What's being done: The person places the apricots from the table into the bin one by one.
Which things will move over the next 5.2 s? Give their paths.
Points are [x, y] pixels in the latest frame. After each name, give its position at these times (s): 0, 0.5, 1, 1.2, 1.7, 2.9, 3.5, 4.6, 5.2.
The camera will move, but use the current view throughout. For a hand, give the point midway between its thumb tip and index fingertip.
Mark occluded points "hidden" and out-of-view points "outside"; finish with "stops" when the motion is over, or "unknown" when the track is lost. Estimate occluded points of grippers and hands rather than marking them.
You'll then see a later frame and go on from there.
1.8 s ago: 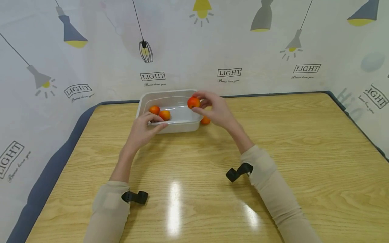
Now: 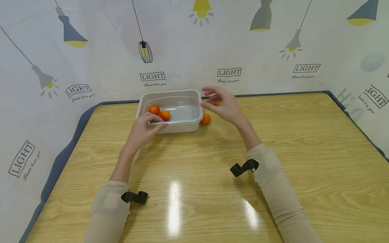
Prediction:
orange apricot: [205, 119] [205, 119] [205, 119] [205, 119] [205, 119] [205, 118] [208, 109] [205, 98] [191, 100]
right hand: [202, 99] [208, 100] [209, 105] [208, 109] [206, 114] [204, 118] [207, 110] [204, 99] [192, 102]

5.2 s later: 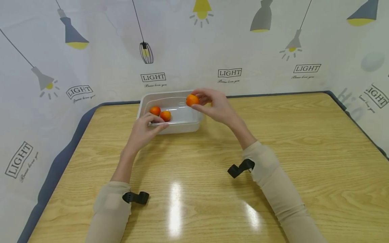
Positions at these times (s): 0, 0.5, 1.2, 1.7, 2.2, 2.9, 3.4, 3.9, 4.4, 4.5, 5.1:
orange apricot: [192, 101] [175, 110] stops
right hand: [192, 102] [189, 105] [193, 99] [200, 94] [206, 89] [214, 88] [214, 93] [214, 99] stops

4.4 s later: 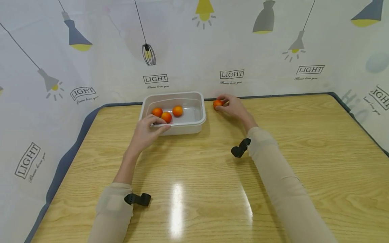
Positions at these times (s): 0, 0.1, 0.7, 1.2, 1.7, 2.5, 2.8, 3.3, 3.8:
red-orange apricot: [218, 105] [218, 105] [218, 102] [219, 95] [218, 93] [206, 93] [202, 95] [195, 100] [185, 120]
right hand: [216, 104] [216, 105] [217, 103] [217, 96] [217, 94] [206, 95] [203, 97] [195, 102] [195, 104]

